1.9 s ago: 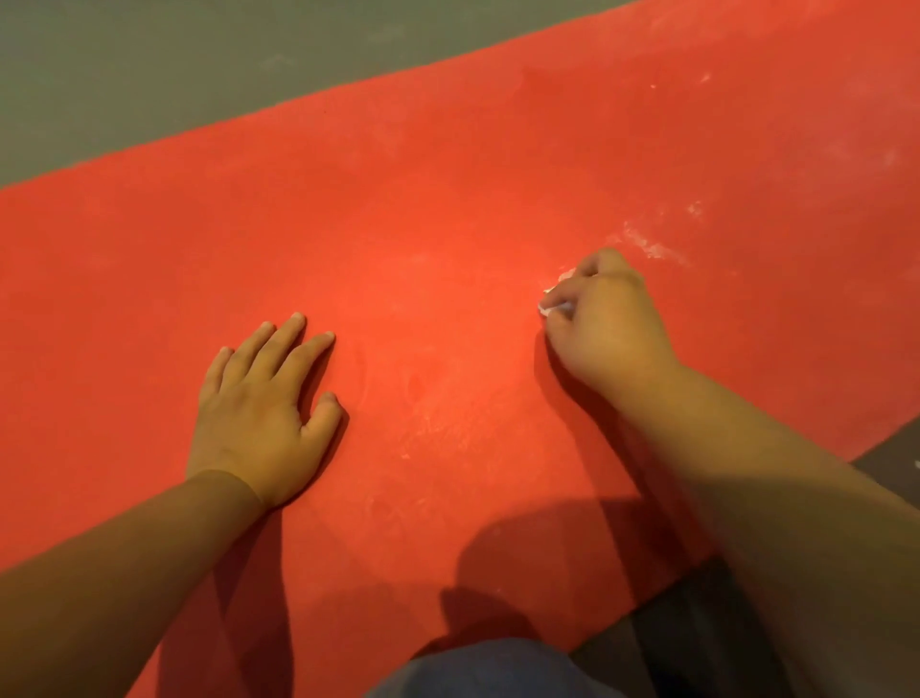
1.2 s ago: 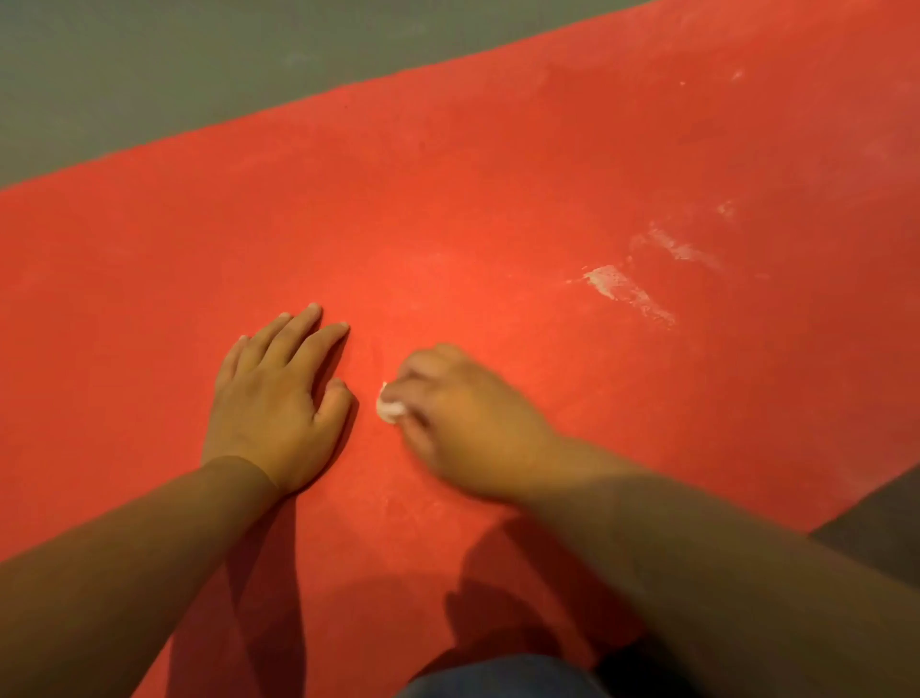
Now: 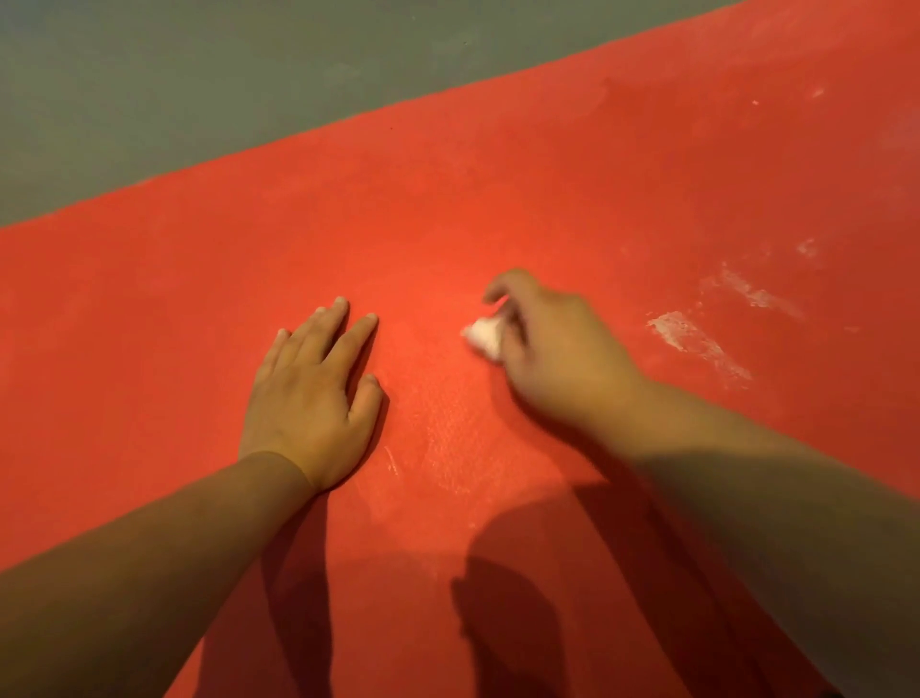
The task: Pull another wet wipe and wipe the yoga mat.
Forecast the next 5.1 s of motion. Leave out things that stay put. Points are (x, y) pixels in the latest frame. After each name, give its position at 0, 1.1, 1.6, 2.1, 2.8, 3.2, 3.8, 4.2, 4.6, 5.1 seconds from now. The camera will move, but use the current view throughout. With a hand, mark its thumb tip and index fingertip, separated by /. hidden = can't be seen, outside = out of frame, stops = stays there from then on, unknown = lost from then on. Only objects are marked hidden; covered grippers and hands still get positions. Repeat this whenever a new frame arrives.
crumpled white wet wipe: (486, 337) (508, 483) (529, 440) (557, 344) (483, 191) (532, 183) (648, 301) (547, 311) (547, 214) (434, 194)
left hand: (369, 378)/(367, 317) (500, 502)/(490, 497) (513, 454)/(509, 458) (545, 348)/(534, 341) (473, 196)/(466, 196) (514, 182)/(512, 179) (415, 344)/(386, 287) (378, 336)/(366, 279) (350, 299)/(339, 243) (317, 247)/(283, 194)
right hand: (497, 325)/(485, 308) (631, 431)/(616, 409) (626, 438)/(616, 416) (619, 437)/(614, 413) (615, 439)/(611, 411) (609, 443)/(612, 409) (620, 435)/(622, 371) (553, 315)/(564, 315) (559, 222)/(554, 221) (450, 203)/(441, 201)

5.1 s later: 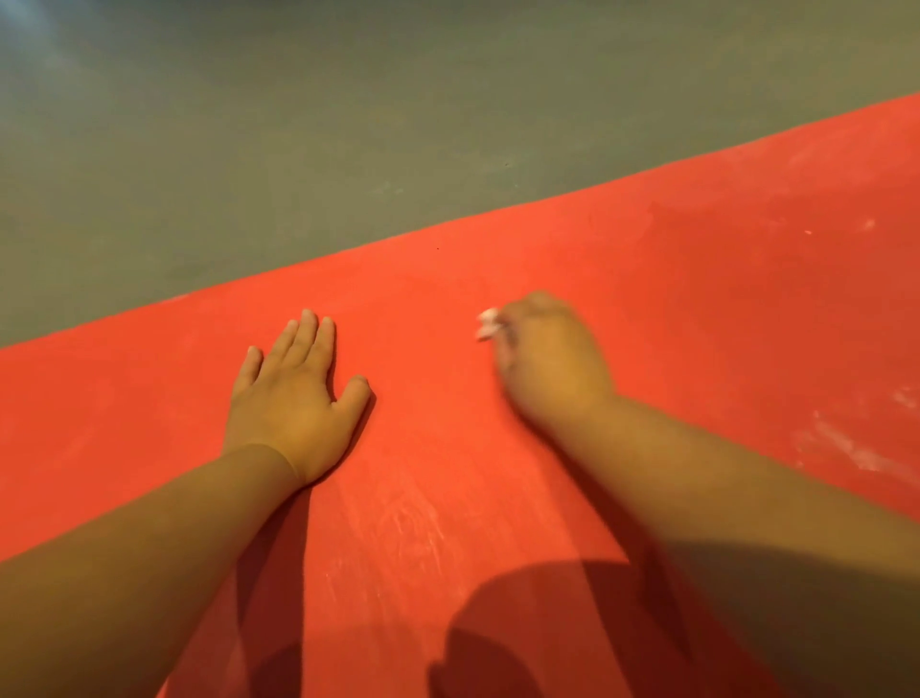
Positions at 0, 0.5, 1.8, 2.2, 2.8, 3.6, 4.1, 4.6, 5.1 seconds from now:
crumpled white wet wipe: (489, 324) (413, 310) (437, 229) (508, 207) (410, 282) (563, 433) outside outside outside
red yoga mat: (482, 417) (482, 417) (482, 417) (482, 417) (482, 417) (482, 417) (482, 417) (482, 417) (739, 431)
left hand: (359, 378)/(323, 314) (352, 346)/(311, 289) (347, 329)/(305, 272) (346, 325)/(304, 269) (344, 324)/(305, 270) (396, 431)/(394, 359) outside/(568, 565) outside outside
right hand: (505, 333)/(494, 328) (434, 317)/(418, 317) (453, 226)/(454, 228) (532, 213)/(532, 214) (427, 285)/(409, 281) (596, 443)/(574, 436) outside outside outside

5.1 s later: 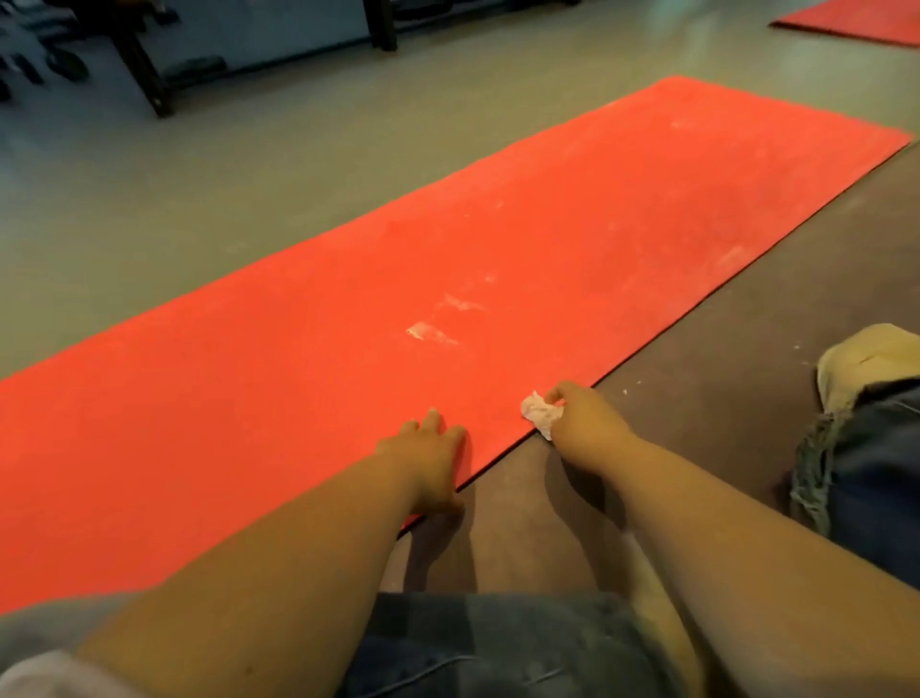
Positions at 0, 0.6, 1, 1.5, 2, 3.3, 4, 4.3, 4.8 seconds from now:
crumpled white wet wipe: (540, 413) (516, 345) (298, 335) (337, 466) (394, 433) (348, 472) (343, 464) (291, 441) (323, 428)
red yoga mat: (431, 319) (430, 310) (321, 288) (318, 373) (331, 374) stops
left hand: (462, 510)/(460, 424) (397, 399)/(426, 372) (125, 414)/(184, 386) (270, 557)/(265, 494) (290, 543)/(277, 460) (288, 542)/(281, 459) (336, 501)/(351, 489) (288, 437)/(291, 437) (315, 431)/(323, 442)
right hand: (544, 418)/(545, 409) (539, 341)/(536, 343) (329, 324)/(326, 327) (318, 499)/(342, 460) (403, 434)/(404, 438) (358, 474)/(351, 470) (413, 439)/(407, 410) (432, 426)/(432, 395) (447, 418)/(443, 392)

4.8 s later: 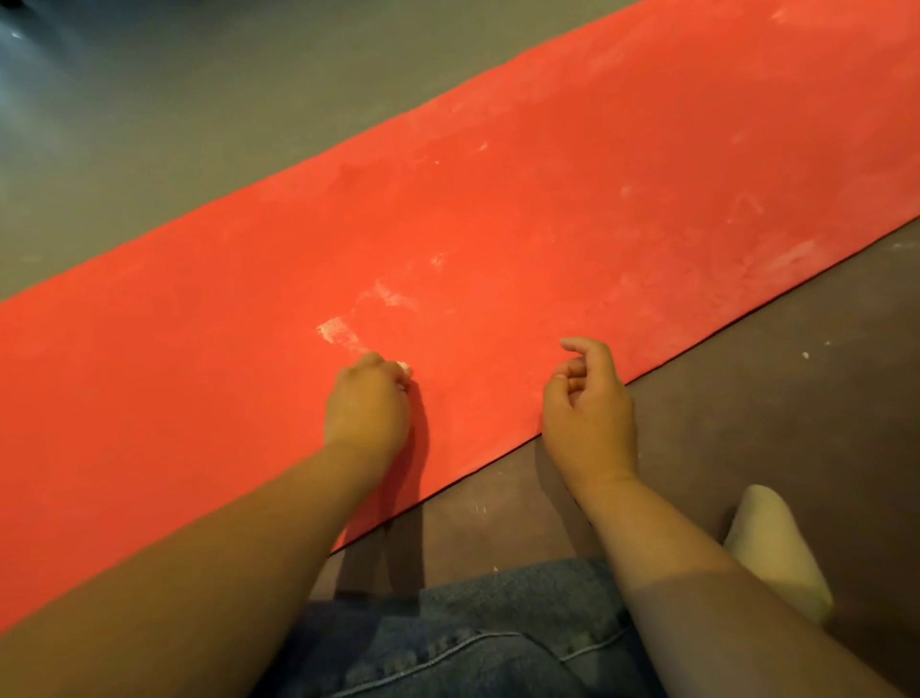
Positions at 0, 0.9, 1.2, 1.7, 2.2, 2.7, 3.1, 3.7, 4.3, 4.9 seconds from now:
crumpled white wet wipe: (402, 371) (431, 341) (485, 362) (510, 345) (491, 300) (506, 282) (512, 276) (493, 336) (377, 390) (295, 309)
left hand: (394, 375)/(403, 387) (427, 343)/(438, 341) (486, 362)/(488, 366) (511, 339)/(511, 346) (488, 294)/(493, 299) (506, 280)/(509, 280) (517, 267)/(515, 274) (494, 337)/(489, 349) (366, 399)/(370, 404) (292, 317)/(296, 313)
right hand: (561, 373)/(558, 340) (612, 364)/(597, 335) (633, 352)/(616, 329) (627, 341)/(619, 310) (636, 331)/(622, 320) (635, 330)/(621, 320) (648, 340)/(627, 323) (639, 337)/(623, 322) (463, 384)/(456, 369) (465, 383)/(456, 369)

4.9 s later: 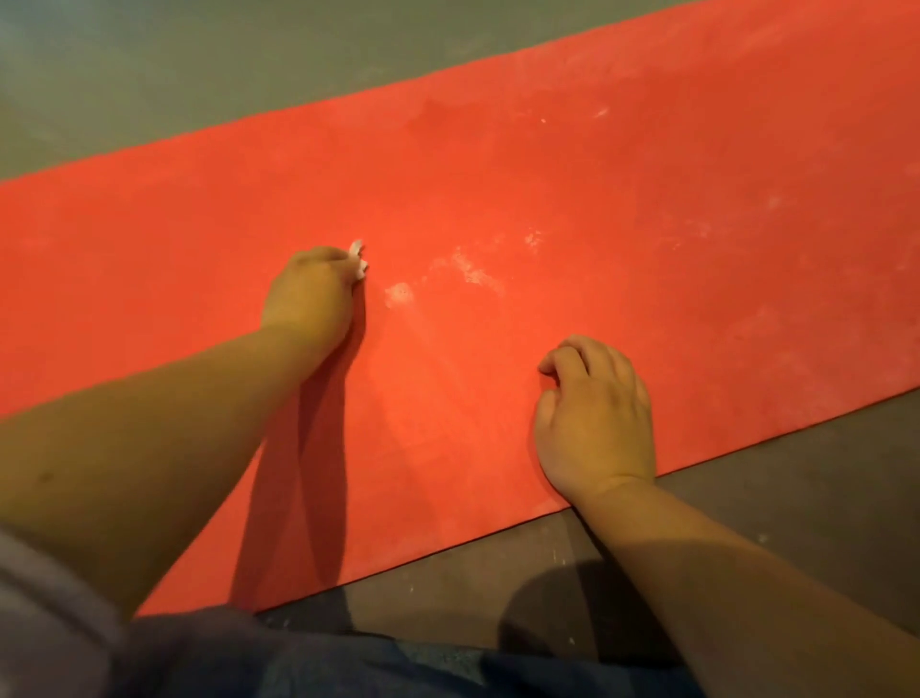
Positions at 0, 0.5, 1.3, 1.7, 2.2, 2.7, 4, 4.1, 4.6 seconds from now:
crumpled white wet wipe: (358, 262) (387, 255) (384, 254) (422, 283) (396, 249) (417, 324) (431, 225) (395, 228) (411, 257)
left hand: (354, 271)/(356, 267) (368, 269)/(378, 275) (373, 270)/(383, 273) (404, 294)/(415, 301) (384, 255)/(381, 263) (403, 322)/(409, 268) (343, 329)/(312, 258) (344, 325)/(312, 255) (335, 330)/(333, 266)
right hand: (555, 397)/(545, 376) (556, 394)/(547, 376) (558, 393)/(547, 374) (556, 394)/(545, 376) (558, 393)/(546, 376) (496, 358)/(491, 314) (438, 215)/(446, 230) (392, 215)/(406, 228) (415, 256)/(419, 264)

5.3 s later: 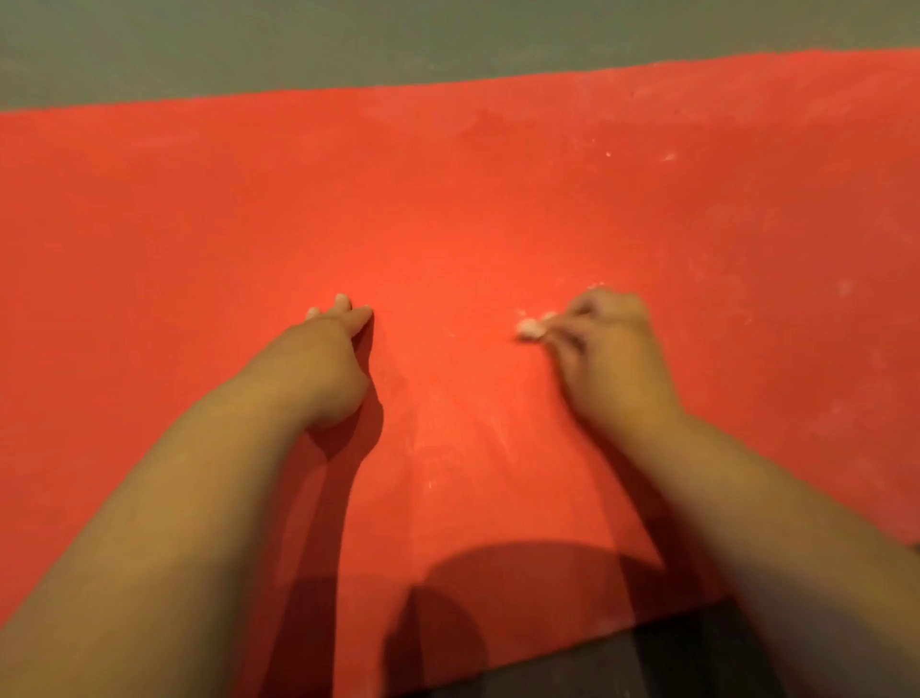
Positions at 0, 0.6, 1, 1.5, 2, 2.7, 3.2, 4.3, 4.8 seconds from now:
crumpled white wet wipe: (533, 330) (507, 296) (523, 290) (502, 331) (571, 277) (566, 302) (597, 288) (433, 437) (430, 476)
left hand: (347, 370)/(363, 295) (342, 367)/(364, 293) (346, 367)/(365, 293) (350, 370)/(366, 293) (360, 369)/(367, 296) (366, 369)/(371, 296) (362, 366)/(377, 293) (343, 360)/(369, 291) (369, 354)/(374, 292)
right hand: (544, 337)/(541, 336) (532, 303)/(522, 299) (541, 296)/(531, 293) (525, 330)/(517, 329) (595, 283)/(586, 280) (586, 302)/(575, 299) (621, 296)/(605, 284) (464, 455)/(429, 461) (467, 490)/(426, 495)

